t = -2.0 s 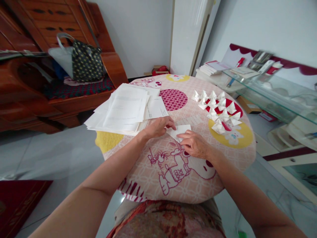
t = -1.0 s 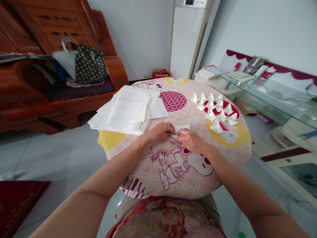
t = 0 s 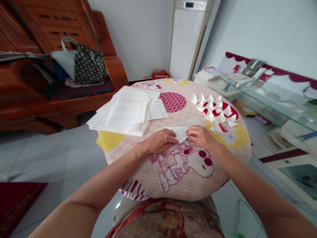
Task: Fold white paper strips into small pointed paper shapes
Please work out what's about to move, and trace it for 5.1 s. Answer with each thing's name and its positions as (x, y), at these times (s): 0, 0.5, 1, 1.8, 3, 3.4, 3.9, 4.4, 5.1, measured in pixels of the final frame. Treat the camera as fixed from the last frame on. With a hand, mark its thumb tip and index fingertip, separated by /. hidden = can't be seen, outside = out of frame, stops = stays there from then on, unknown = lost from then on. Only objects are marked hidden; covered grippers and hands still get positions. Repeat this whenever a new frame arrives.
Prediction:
right hand: (189, 136)/(186, 139) (181, 131)/(180, 134) (182, 131)/(181, 134) (183, 131)/(181, 135) (192, 127)/(186, 125) (194, 127)/(186, 128) (193, 127)/(185, 127) (193, 127)/(185, 128) (188, 125)/(187, 123)

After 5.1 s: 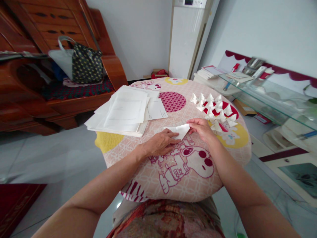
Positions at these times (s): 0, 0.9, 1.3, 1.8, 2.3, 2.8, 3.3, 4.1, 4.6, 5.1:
right hand: (188, 125)/(187, 123) (187, 124)/(187, 124) (187, 124)/(187, 124) (187, 124)/(187, 124) (188, 125)/(187, 124) (187, 124)/(187, 124) (187, 127)/(187, 127) (187, 130)/(187, 130) stops

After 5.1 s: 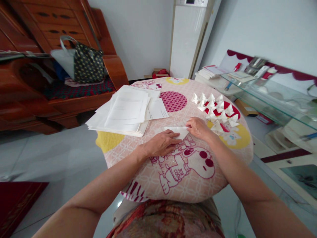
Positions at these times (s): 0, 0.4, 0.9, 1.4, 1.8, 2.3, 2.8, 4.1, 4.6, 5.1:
right hand: (188, 128)/(188, 132) (186, 129)/(184, 132) (185, 131)/(182, 134) (185, 134)/(184, 138) (184, 134)/(183, 138) (186, 135)/(185, 139) (183, 130)/(184, 133) (186, 131)/(186, 125) (187, 133)/(186, 129) (187, 133)/(186, 126)

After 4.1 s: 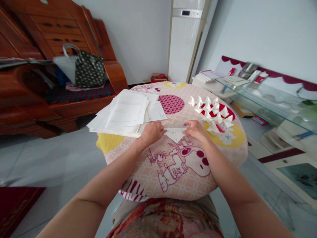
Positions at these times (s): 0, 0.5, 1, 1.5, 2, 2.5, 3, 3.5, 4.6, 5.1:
left hand: (165, 131)/(161, 133) (172, 128)/(175, 124) (171, 132)/(172, 129) (172, 129)/(173, 128) (172, 131)/(172, 134) (168, 141)/(169, 141) (164, 139)/(162, 142) (169, 136)/(166, 140) (167, 137)/(165, 138) (167, 136)/(165, 137)
right hand: (184, 133)/(184, 126) (185, 134)/(184, 130) (185, 134)/(184, 127) (184, 130)/(188, 132) (183, 131)/(181, 134) (183, 140)/(181, 143) (183, 138)/(183, 141) (183, 137)/(185, 141) stops

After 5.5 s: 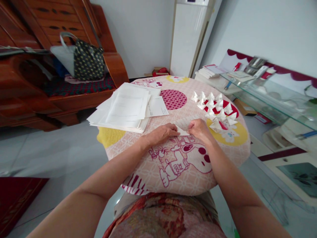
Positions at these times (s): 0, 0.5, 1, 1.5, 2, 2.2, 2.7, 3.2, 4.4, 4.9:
white folded paper piece: (181, 132) (179, 130) (182, 132) (178, 132) (176, 130) (174, 130) (175, 129) (175, 130) (184, 123) (182, 124)
left hand: (172, 135)/(179, 138) (172, 136)/(179, 138) (171, 136)/(179, 139) (173, 133)/(178, 133) (168, 133)/(174, 128) (164, 134)/(172, 128) (172, 128)/(174, 124) (175, 126)/(174, 125) (185, 124)/(180, 126) (183, 123)/(181, 124)
right hand: (189, 131)/(188, 130) (182, 134)/(180, 134) (192, 133)/(190, 133) (181, 134)/(180, 133) (179, 134)/(181, 133) (180, 134)/(181, 133) (180, 133)/(181, 133) (179, 126)/(179, 125) (183, 123)/(183, 124) unknown

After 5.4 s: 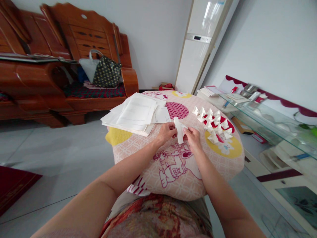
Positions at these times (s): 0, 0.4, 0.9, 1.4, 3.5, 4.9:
white folded paper piece: (180, 130) (180, 128) (181, 127) (181, 130) (177, 141) (180, 138)
left hand: (177, 131)/(177, 131) (176, 131)/(178, 130) (177, 131)/(180, 127) (177, 130)/(181, 130) (181, 142)/(186, 132) (182, 132)/(178, 133)
right hand: (183, 128)/(183, 131) (180, 130)/(180, 131) (183, 131)/(180, 134) (185, 131)/(181, 130) (181, 138)/(178, 136) (183, 131)/(183, 134)

